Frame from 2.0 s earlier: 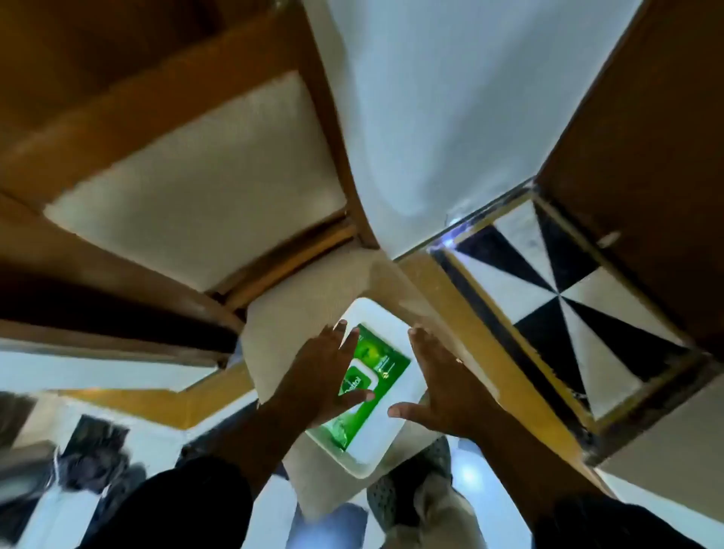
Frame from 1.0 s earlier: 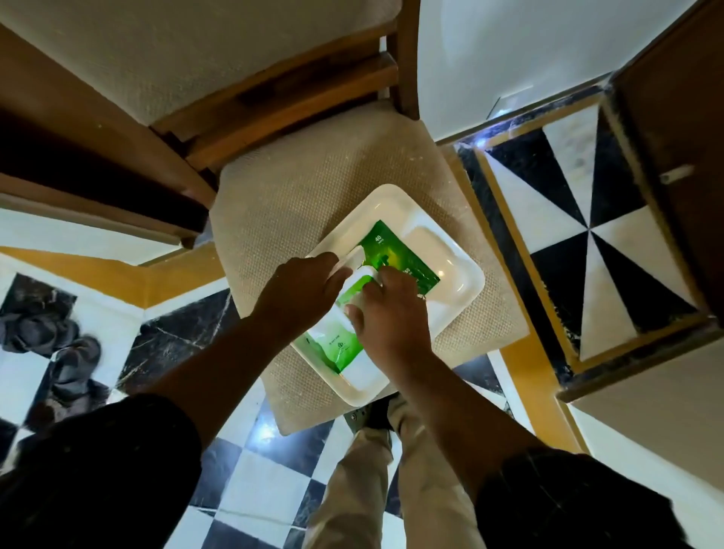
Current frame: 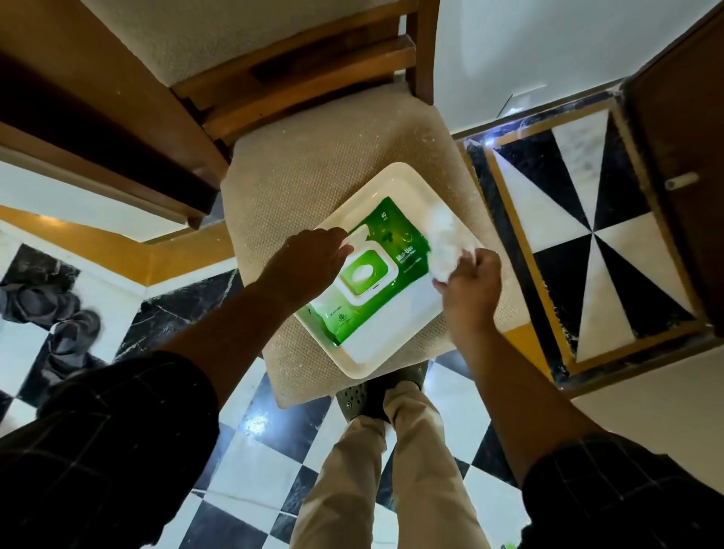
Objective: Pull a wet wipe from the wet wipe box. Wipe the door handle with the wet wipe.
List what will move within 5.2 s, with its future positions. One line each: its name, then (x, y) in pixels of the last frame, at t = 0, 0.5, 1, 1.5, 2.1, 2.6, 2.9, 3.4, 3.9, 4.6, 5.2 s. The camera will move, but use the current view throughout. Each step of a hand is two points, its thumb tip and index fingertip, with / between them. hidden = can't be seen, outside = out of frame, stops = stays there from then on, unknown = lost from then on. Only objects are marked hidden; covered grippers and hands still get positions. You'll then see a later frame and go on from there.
green wet wipe pack with flip lid: (360, 273) (375, 291) hidden hidden hidden hidden hidden hidden hidden hidden hidden
white wet wipe: (446, 247) (521, 239) hidden hidden hidden hidden hidden hidden hidden hidden hidden
left hand: (348, 246)/(334, 245) (391, 347)/(377, 295) unknown
right hand: (458, 254)/(455, 255) (563, 236)/(533, 247) unknown

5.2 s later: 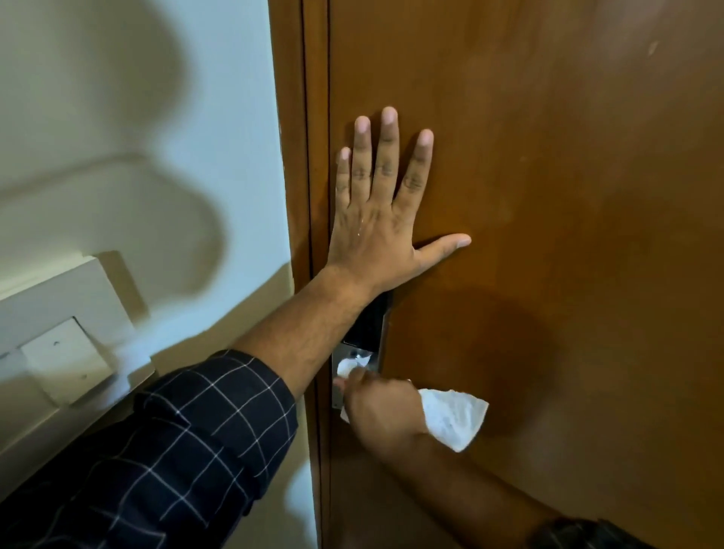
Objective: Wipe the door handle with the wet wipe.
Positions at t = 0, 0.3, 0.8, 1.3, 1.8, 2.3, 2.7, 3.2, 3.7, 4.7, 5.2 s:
white wet wipe: (441, 413) (453, 400) (385, 370) (429, 391) (453, 416) (451, 396) (461, 413) (424, 383) (435, 398) (414, 413) (497, 508)
left hand: (466, 228)/(414, 134) (466, 228)/(414, 133) (463, 224)/(417, 134) (456, 219)/(417, 133) (456, 218)/(417, 132) (455, 217)/(417, 133) (455, 217)/(417, 133) (456, 216)/(417, 135) (454, 216)/(416, 135) (454, 217)/(419, 138) (494, 454)/(467, 428)
right hand: (341, 389)/(356, 380) (363, 406)/(377, 403) (370, 404)/(348, 381) (359, 403)/(348, 366) (357, 388)/(359, 390) (375, 400)/(376, 388) (443, 384)/(420, 368) (370, 416)/(350, 391) (352, 393)/(334, 357) (412, 411)/(419, 394) (472, 475)/(457, 460)

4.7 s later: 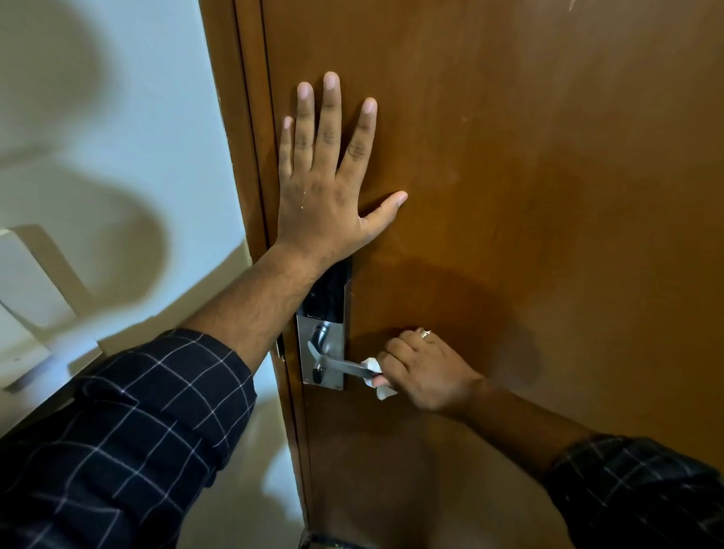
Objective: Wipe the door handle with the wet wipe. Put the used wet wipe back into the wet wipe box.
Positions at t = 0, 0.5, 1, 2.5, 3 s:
white wet wipe: (380, 379) (459, 453) (471, 545) hidden hidden
left hand: (404, 184)/(364, 103) (453, 406)/(429, 386) (423, 481)/(444, 484) unknown
right hand: (377, 378)/(384, 361) (436, 428)/(422, 417) outside unknown

